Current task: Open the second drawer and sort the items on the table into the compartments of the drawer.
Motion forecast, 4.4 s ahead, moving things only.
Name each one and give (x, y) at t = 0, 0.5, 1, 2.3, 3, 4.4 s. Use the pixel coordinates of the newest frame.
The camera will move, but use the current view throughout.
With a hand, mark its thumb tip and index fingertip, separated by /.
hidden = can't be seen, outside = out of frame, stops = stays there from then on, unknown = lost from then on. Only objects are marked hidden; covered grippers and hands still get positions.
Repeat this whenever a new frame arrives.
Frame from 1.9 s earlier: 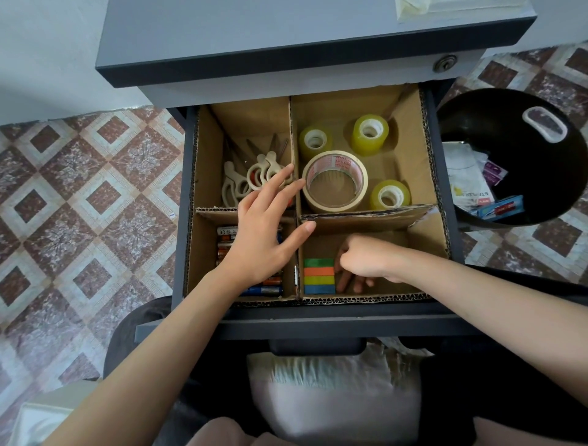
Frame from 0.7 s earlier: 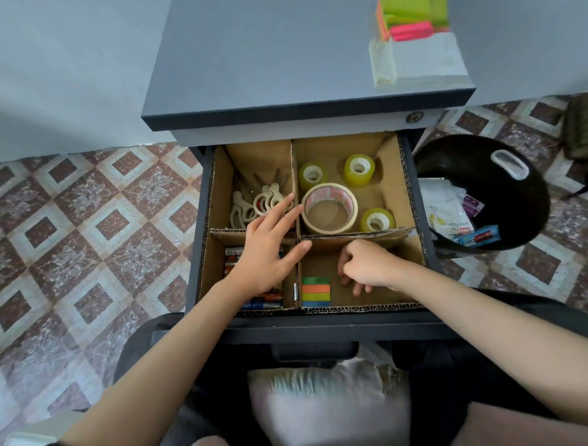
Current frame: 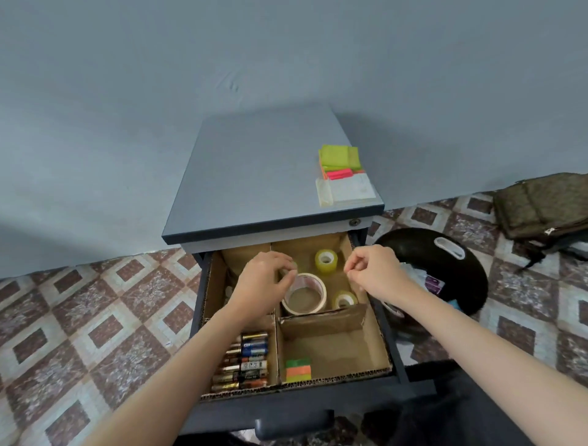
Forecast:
pink sticky note strip: (338, 172) (338, 172) (338, 172) (340, 182) (336, 177) (312, 197)
left hand: (295, 268)/(297, 264) (324, 186)/(322, 179) (340, 171)/(339, 164) (343, 181)/(343, 178) (339, 177)/(338, 165) (308, 187)/(312, 181)
right hand: (349, 270)/(344, 276) (362, 198)/(356, 182) (354, 197)/(354, 181) (354, 196)/(354, 180) (351, 196)/(354, 181) (345, 180)/(343, 180)

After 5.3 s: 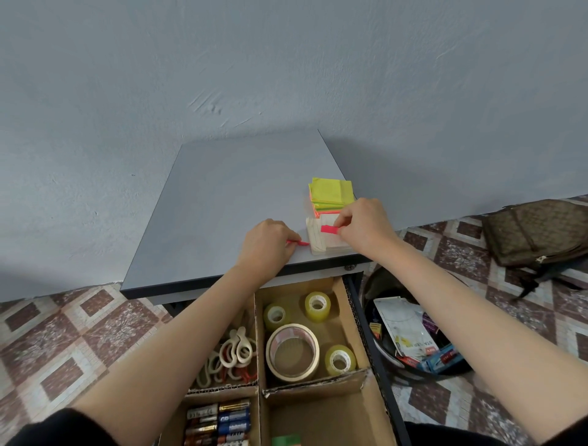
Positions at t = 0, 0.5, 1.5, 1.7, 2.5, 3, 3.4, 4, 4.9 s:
pink sticky note strip: (300, 243) (285, 342) hidden hidden (294, 429) (291, 430) (289, 430) stops
pink sticky note strip: (332, 230) (327, 319) (301, 346) (306, 343) (310, 342) (309, 343) (310, 344) (323, 335) (285, 425)
left hand: (297, 231)/(301, 228) (285, 347)/(288, 342) (289, 402)/(291, 405) (290, 401)/(289, 407) (296, 408)/(318, 389) (293, 409)/(309, 401) (291, 411)/(310, 397) (252, 378)/(260, 366) (246, 367)/(245, 372)
right hand: (342, 225)/(334, 223) (335, 318)/(329, 316) (307, 347)/(297, 343) (310, 344)/(299, 339) (313, 342)/(302, 338) (312, 341)/(301, 337) (314, 341)/(304, 340) (332, 338)/(323, 331) (294, 421)/(288, 417)

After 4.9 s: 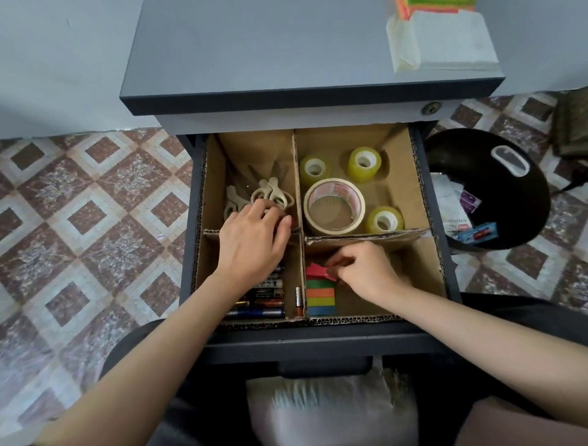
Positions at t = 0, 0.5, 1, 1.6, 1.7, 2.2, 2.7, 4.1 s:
right hand: (330, 270)/(323, 265) (331, 269)/(318, 266) (332, 269)/(315, 264) (324, 268)/(312, 264) (323, 270)/(310, 264) (322, 271)/(304, 262) (345, 265)/(331, 261) (340, 267)/(328, 263)

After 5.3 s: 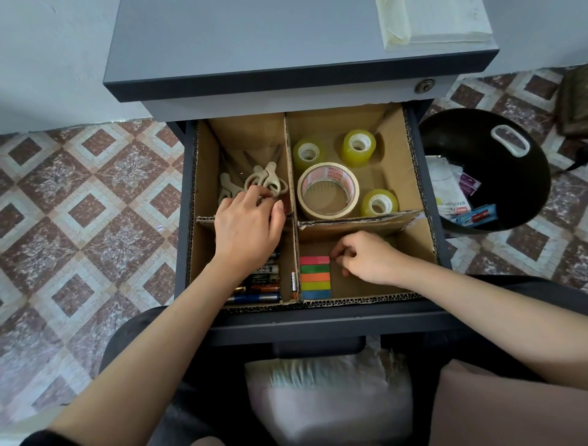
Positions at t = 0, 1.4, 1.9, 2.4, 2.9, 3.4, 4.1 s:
small white notepad: (444, 11) (444, 11) (444, 11) (444, 11) (427, 27) (496, 4) (518, 53)
larger off-white notepad: (395, 19) (422, 14) (420, 17) (422, 23) (410, 20) (443, 20) (454, 24)
left hand: (276, 199)/(271, 211) (445, 44)/outside (435, 46)/outside (427, 57)/(419, 5) (417, 60)/outside (438, 58)/outside (426, 83)/outside
right hand: (336, 253)/(329, 256) (515, 86)/(499, 90) (493, 98)/(482, 102) (491, 79)/(485, 78) (442, 55)/(439, 1) (484, 35)/outside (505, 77)/(536, 38)

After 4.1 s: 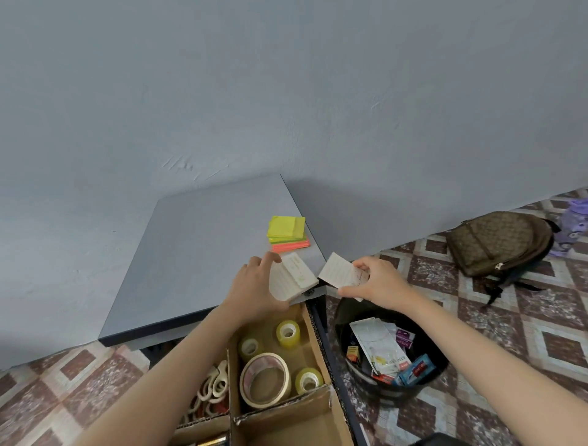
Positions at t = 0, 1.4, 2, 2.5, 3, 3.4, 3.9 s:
small white notepad: (343, 273) (290, 336) (290, 337) (294, 436) outside outside outside
larger off-white notepad: (291, 277) outside outside stops
left hand: (294, 301)/(282, 257) outside/(313, 434) outside/(316, 429) (244, 410)/(247, 378) stops
right hand: (335, 290)/(349, 264) (282, 350)/(296, 321) (282, 355)/(298, 320) outside/(282, 418) outside/(274, 426) outside/(268, 441) (312, 441)/outside

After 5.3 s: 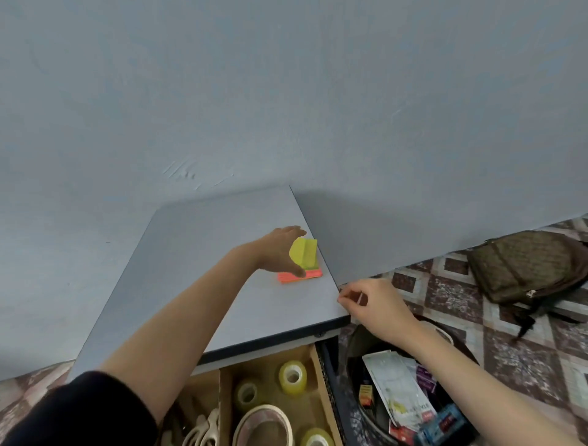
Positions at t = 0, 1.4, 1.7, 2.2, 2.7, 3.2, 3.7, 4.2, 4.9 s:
yellow sticky note stack: (301, 252) (278, 252) (248, 276) (240, 290) (242, 297) (224, 321) outside outside outside
green and orange sticky note stack: (303, 271) (303, 271) (298, 258) (300, 260) (300, 262) (294, 276) (278, 416) (279, 390) (284, 392)
left hand: (304, 272)/(303, 227) (284, 273)/(283, 225) (255, 298)/(254, 247) (248, 312)/(248, 259) (242, 318)/(246, 265) (226, 356)/(233, 290) outside outside outside
right hand: (338, 295)/(335, 297) (325, 270)/(325, 269) (296, 275)/(293, 235) (302, 278)/(299, 249) (298, 282)/(311, 259) (292, 304)/(297, 271) outside/(267, 397) (276, 415)/(276, 369) (278, 416)/(280, 370)

